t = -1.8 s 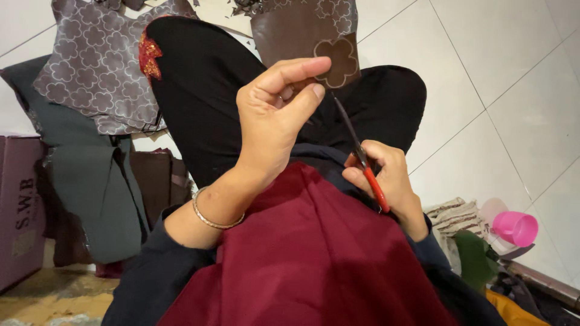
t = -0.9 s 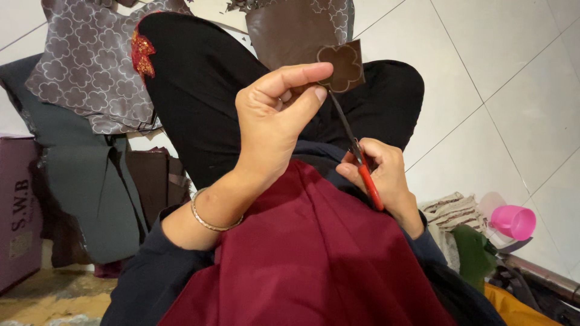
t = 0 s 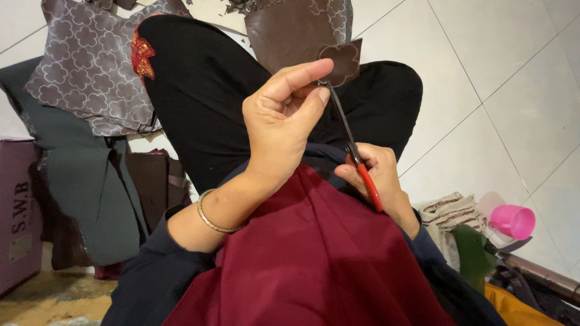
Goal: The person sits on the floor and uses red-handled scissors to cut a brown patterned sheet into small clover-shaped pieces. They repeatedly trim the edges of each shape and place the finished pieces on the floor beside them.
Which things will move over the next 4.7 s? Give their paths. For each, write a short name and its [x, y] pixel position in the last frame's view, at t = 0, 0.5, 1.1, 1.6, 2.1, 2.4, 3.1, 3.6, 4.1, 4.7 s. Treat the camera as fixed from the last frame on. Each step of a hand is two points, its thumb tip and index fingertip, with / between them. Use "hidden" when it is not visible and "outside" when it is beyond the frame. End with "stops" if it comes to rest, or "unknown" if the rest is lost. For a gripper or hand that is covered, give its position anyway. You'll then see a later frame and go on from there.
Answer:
red-handled scissors: [353, 150] [356, 157] [356, 161] [359, 157] [360, 158] [359, 158] [360, 158] [381, 138] [382, 69] [370, 94]
small brown clover piece: [339, 63] [351, 71] [354, 74] [354, 68] [351, 68] [352, 69] [351, 66] [322, 44] [339, 72] [319, 103]
left hand: [325, 92]/[325, 65] [331, 98]/[334, 73] [332, 101]/[336, 73] [332, 100]/[336, 69] [330, 96]/[333, 70] [332, 96]/[334, 71] [332, 97]/[337, 68] [309, 74]/[306, 45] [311, 91]/[317, 83] [330, 106]/[335, 92]
right hand: [335, 172]/[357, 173] [356, 181]/[351, 180] [357, 184]/[349, 182] [354, 183]/[352, 179] [349, 181]/[353, 171] [348, 180]/[353, 174] [348, 178]/[361, 178] [363, 146]/[365, 152] [355, 82]/[350, 84] [340, 114]/[346, 108]

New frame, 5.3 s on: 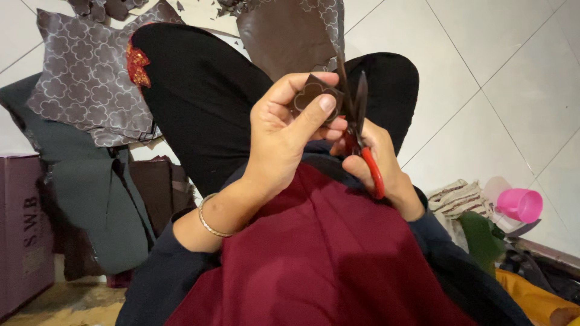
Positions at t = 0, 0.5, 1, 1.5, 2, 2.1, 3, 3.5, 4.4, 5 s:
red-handled scissors: [355, 136] [349, 141] [349, 143] [353, 145] [376, 136] [371, 139] [360, 148] [362, 151] [366, 143] [386, 106]
small brown clover piece: [316, 100] [325, 107] [325, 109] [326, 110] [322, 101] [322, 105] [328, 120] [327, 123] [316, 117] [325, 111]
left hand: [325, 99]/[330, 80] [330, 106]/[323, 97] [331, 108]/[324, 100] [333, 108]/[327, 101] [323, 101]/[330, 80] [329, 103]/[331, 75] [333, 119]/[310, 54] [332, 123]/[311, 52] [325, 121]/[309, 15] [337, 114]/[334, 77]
right hand: [354, 166]/[332, 126] [359, 179]/[327, 144] [368, 177]/[342, 166] [370, 177]/[350, 168] [384, 168]/[359, 139] [377, 172]/[356, 145] [385, 179]/[351, 165] [386, 182]/[360, 170] [382, 174]/[372, 164] [353, 125]/[348, 134]

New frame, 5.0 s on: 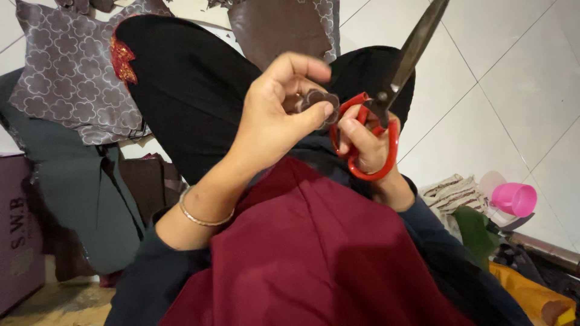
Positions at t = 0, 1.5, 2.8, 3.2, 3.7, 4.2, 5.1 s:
red-handled scissors: [382, 101] [343, 128] [343, 136] [343, 136] [343, 135] [341, 135] [354, 129]
small brown clover piece: [320, 107] [318, 98] [315, 104] [311, 102] [314, 102] [313, 100] [308, 103]
left hand: [332, 109]/[329, 71] [328, 102]/[326, 85] [326, 110]/[316, 89] [323, 109]/[311, 86] [323, 108]/[309, 85] [324, 107]/[311, 84] [316, 108]/[314, 114]
right hand: [349, 120]/[344, 129] [342, 155]/[322, 140] [360, 162]/[341, 162] [358, 166]/[335, 158] [360, 164]/[341, 161] [354, 159]/[339, 163] [368, 158]/[346, 146]

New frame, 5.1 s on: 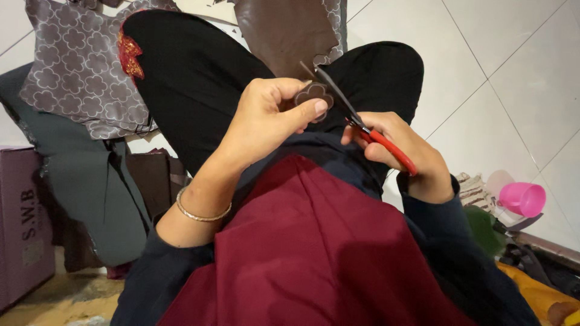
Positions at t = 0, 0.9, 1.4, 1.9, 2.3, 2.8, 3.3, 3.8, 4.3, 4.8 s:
red-handled scissors: [360, 126] [361, 111] [405, 95] [403, 91] [403, 93] [394, 97] [398, 88] [396, 65] [415, 64] [361, 130]
small brown clover piece: [314, 100] [306, 89] [216, 36] hidden hidden hidden hidden hidden hidden hidden
brown clover-patterned sheet: [285, 27] [285, 27] [285, 27] [285, 27] [290, 32] [295, 26] outside [348, 35] [336, 65] [253, 41]
left hand: [322, 104]/[320, 110] [313, 93]/[318, 87] [174, 23]/[200, 18] outside [288, 82]/[272, 35] [283, 63]/[265, 19] [278, 28]/outside [327, 115]/[330, 105] [310, 119]/[322, 104] [306, 93]/[309, 90]
right hand: [374, 155]/[351, 144] [366, 130]/[363, 136] [391, 104]/[412, 111] [389, 99]/[408, 109] [388, 99]/[406, 109] [380, 101]/[397, 111] [385, 93]/[386, 107] [356, 85]/[361, 77] [374, 92]/[377, 68] [352, 169]/[342, 144]

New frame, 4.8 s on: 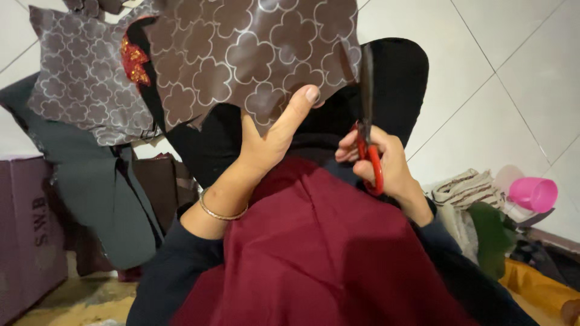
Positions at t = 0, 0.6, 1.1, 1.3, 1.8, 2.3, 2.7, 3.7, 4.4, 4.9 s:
red-handled scissors: [365, 129] [425, 97] [453, 100] [444, 103] [371, 144] [362, 150] [366, 150] [369, 156] [365, 157] [365, 158]
brown clover-patterned sheet: [254, 45] [295, 63] [309, 57] [299, 51] [205, 53] [209, 53] [215, 53] [207, 71] [203, 70] [203, 79]
left hand: [309, 93]/[312, 90] [342, 118]/[341, 108] [327, 132]/[334, 111] [322, 109]/[334, 118] [308, 96]/[317, 87] [305, 105]/[309, 84] [299, 118]/[304, 102] [298, 131]/[304, 123] [309, 136]/[318, 116] [318, 136]/[323, 125]
right hand: [357, 168]/[347, 143] [392, 130]/[378, 111] [402, 106]/[410, 94] [398, 113]/[402, 100] [362, 171]/[350, 140] [355, 180]/[351, 158] [359, 181]/[354, 157] [370, 188]/[354, 163] [365, 188]/[349, 165] [367, 190]/[353, 171]

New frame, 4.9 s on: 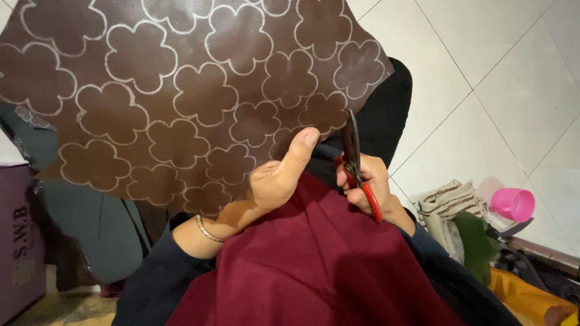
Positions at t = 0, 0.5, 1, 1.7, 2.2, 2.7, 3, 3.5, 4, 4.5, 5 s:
red-handled scissors: [354, 169] [354, 169] [352, 167] [351, 167] [352, 167] [354, 164] [355, 163] [357, 161] [364, 156] [370, 160] [366, 149]
brown clover-patterned sheet: [198, 91] [200, 93] [200, 98] [202, 103] [207, 103] [207, 103] [207, 102] [212, 100] [214, 91] [213, 82] [212, 79]
left hand: [310, 148]/[314, 137] [311, 146]/[316, 135] [315, 143]/[326, 141] [314, 143]/[323, 154] [320, 149]/[325, 147] [319, 151]/[329, 153] [318, 151]/[326, 145] [320, 153]/[327, 148] [317, 163]/[322, 145] [307, 170]/[315, 147] [306, 162]/[314, 143]
right hand: [357, 200]/[343, 181] [357, 202]/[347, 187] [357, 201]/[342, 185] [355, 201]/[341, 188] [355, 199]/[343, 190] [356, 197]/[346, 187] [357, 195]/[349, 187] [359, 192]/[349, 182] [364, 187]/[364, 178] [373, 188]/[363, 174] [364, 177]/[367, 162]

